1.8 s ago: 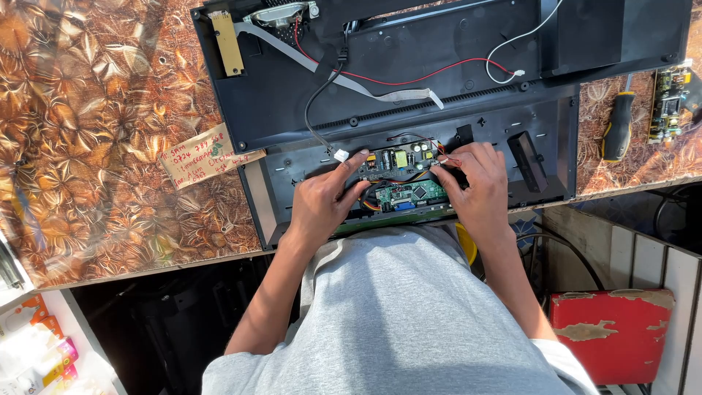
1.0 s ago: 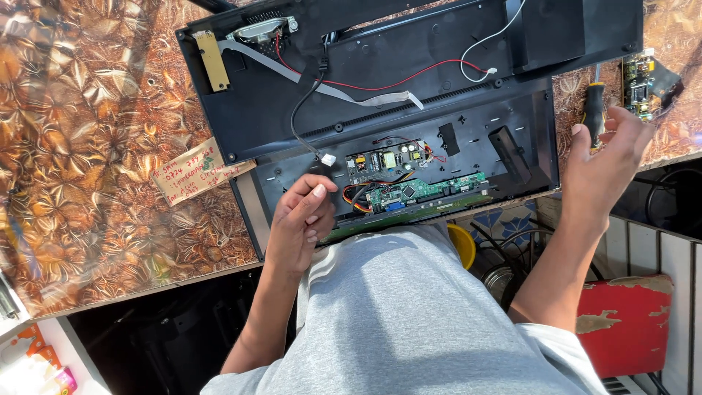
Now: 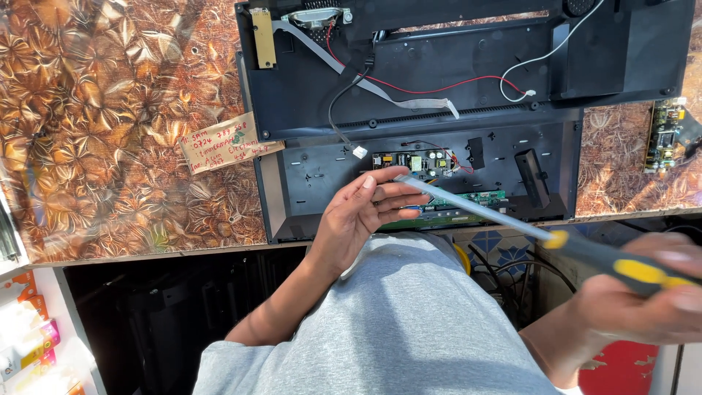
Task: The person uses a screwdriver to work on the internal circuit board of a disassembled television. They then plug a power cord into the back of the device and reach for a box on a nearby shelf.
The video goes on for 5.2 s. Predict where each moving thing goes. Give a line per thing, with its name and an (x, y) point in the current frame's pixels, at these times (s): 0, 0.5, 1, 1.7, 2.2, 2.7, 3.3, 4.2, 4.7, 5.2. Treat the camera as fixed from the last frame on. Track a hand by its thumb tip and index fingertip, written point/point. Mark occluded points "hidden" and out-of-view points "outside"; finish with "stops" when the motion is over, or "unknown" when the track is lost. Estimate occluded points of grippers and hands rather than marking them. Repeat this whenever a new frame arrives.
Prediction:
screwdriver with black and yellow handle: (603, 180) (524, 239) (538, 237) (540, 231) (648, 222) (583, 199) (570, 190) (527, 201) (537, 200) (515, 191)
left hand: (370, 178)/(406, 170) (368, 179)/(405, 173) (378, 184)/(390, 177) (385, 190)/(394, 179) (417, 185)/(413, 158) (422, 180)/(407, 158) (422, 178)/(410, 151) stops

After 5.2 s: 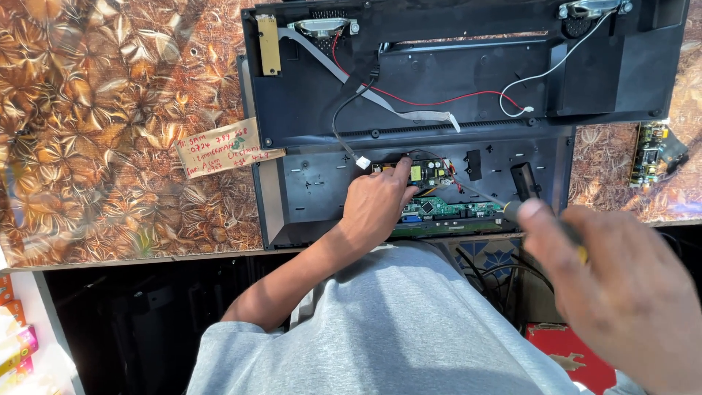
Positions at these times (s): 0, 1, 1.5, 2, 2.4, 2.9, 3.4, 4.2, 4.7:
screwdriver with black and yellow handle: (513, 211) (531, 208) (529, 216) (598, 255) (529, 262) (543, 259) (546, 261) stops
left hand: (416, 189)/(405, 163) (417, 189)/(405, 163) (419, 188)/(411, 158) (375, 193)/(407, 180) (375, 197)/(415, 178) (385, 200)/(414, 203) (387, 204)/(390, 200) (388, 210)/(389, 203) (390, 216)/(384, 209)
right hand: (549, 257)/(531, 218) (540, 247)/(553, 196) (541, 242)/(577, 205) (691, 300)/(687, 289) (593, 288)/(629, 287) (623, 291)/(653, 289) (636, 299)/(665, 295) (645, 302)/(672, 303) (643, 295)/(672, 295)

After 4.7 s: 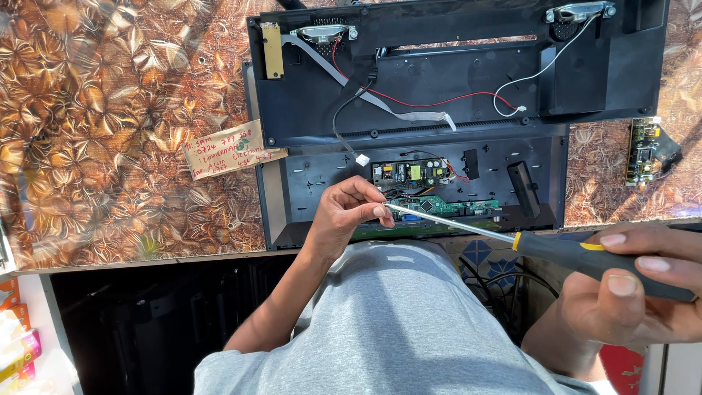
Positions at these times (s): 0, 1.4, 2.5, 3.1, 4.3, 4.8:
screwdriver with black and yellow handle: (540, 247) (469, 241) (447, 202) (403, 196) (399, 203) (410, 194)
left hand: (386, 208)/(381, 202) (344, 183)/(346, 185) (371, 186)/(371, 163) stops
right hand: (628, 271)/(656, 272) (509, 279)/(519, 276) (472, 213)/(495, 202) (435, 237)/(391, 207) (430, 240)/(382, 230) (407, 221)/(425, 179)

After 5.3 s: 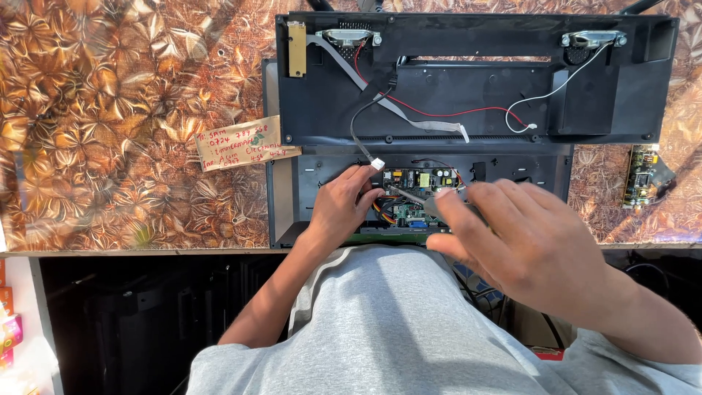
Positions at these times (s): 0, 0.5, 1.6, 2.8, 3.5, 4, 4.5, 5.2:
screwdriver with black and yellow handle: (432, 204) (580, 210) (587, 216) (530, 209) (524, 215) (531, 204) stops
left hand: (379, 188)/(379, 170) (398, 190)/(402, 183) (436, 200)/(452, 168) (433, 197)/(449, 167) (434, 196)/(448, 169) (435, 197)/(449, 167) (433, 191)/(449, 167) (435, 192)/(446, 169)
right hand: (427, 244)/(444, 199) (644, 220)/(698, 195) (646, 221)/(672, 217) (545, 234)/(579, 214) (544, 256)/(549, 218) (553, 242)/(529, 211) (571, 241)/(544, 212) (546, 232)/(557, 204)

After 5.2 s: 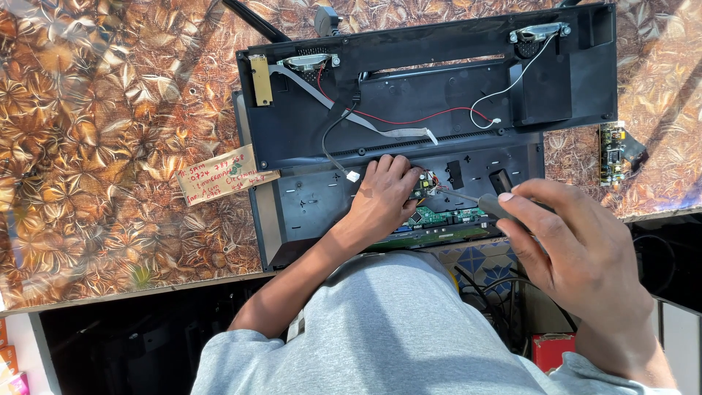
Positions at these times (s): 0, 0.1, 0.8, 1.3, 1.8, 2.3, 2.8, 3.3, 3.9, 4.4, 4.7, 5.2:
screwdriver with black and yellow handle: (490, 204) (488, 206) (520, 206) (545, 219) (526, 220) (433, 208) (411, 202) (386, 240) (385, 236) (389, 239) (403, 218) (384, 207)
left hand: (411, 197)/(417, 174) (406, 197)/(417, 174) (406, 194)/(412, 175) (403, 193)/(405, 186) (405, 201)/(406, 171) (340, 208)/(343, 183) (346, 208)/(347, 183) (347, 205)/(348, 185) stops
right hand: (504, 225)/(508, 198) (509, 222)/(506, 204) (562, 216)/(571, 207) (606, 234)/(617, 219) (583, 236)/(608, 219) (458, 219)/(465, 198) (429, 214)/(430, 194) (395, 286)/(382, 281) (391, 274)/(407, 271) (404, 284)/(418, 281) (439, 251)/(428, 246) (374, 239)/(405, 190)

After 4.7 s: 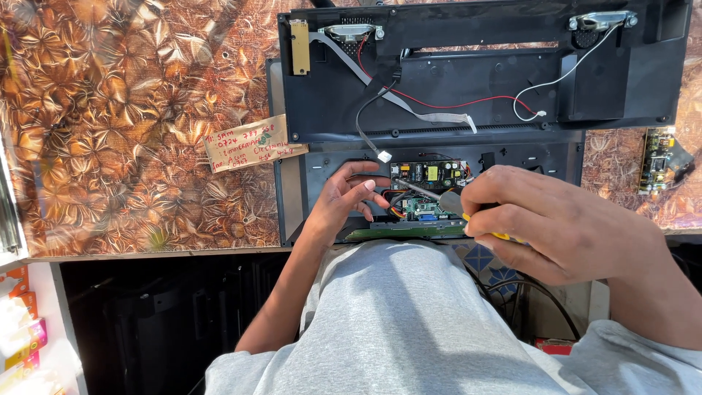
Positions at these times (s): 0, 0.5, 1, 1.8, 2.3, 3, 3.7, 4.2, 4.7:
screwdriver with black and yellow handle: (451, 202) (432, 188) (434, 196) (429, 194) (500, 196) (609, 198) (614, 203) (636, 200) hidden
left hand: (374, 182)/(379, 169) (374, 183)/(379, 170) (372, 182)/(377, 170) (374, 179)/(383, 171) (394, 195)/(399, 163) (408, 181)/(399, 166) (428, 197)/(420, 174) (428, 197)/(419, 178) (443, 206)/(437, 196)
right hand: (487, 239)/(475, 233) (417, 220)/(457, 172) (412, 244)/(419, 201) (446, 223)/(426, 212) (529, 217)/(528, 199) (679, 218)/(690, 206) (690, 221)/(699, 209) outside unknown

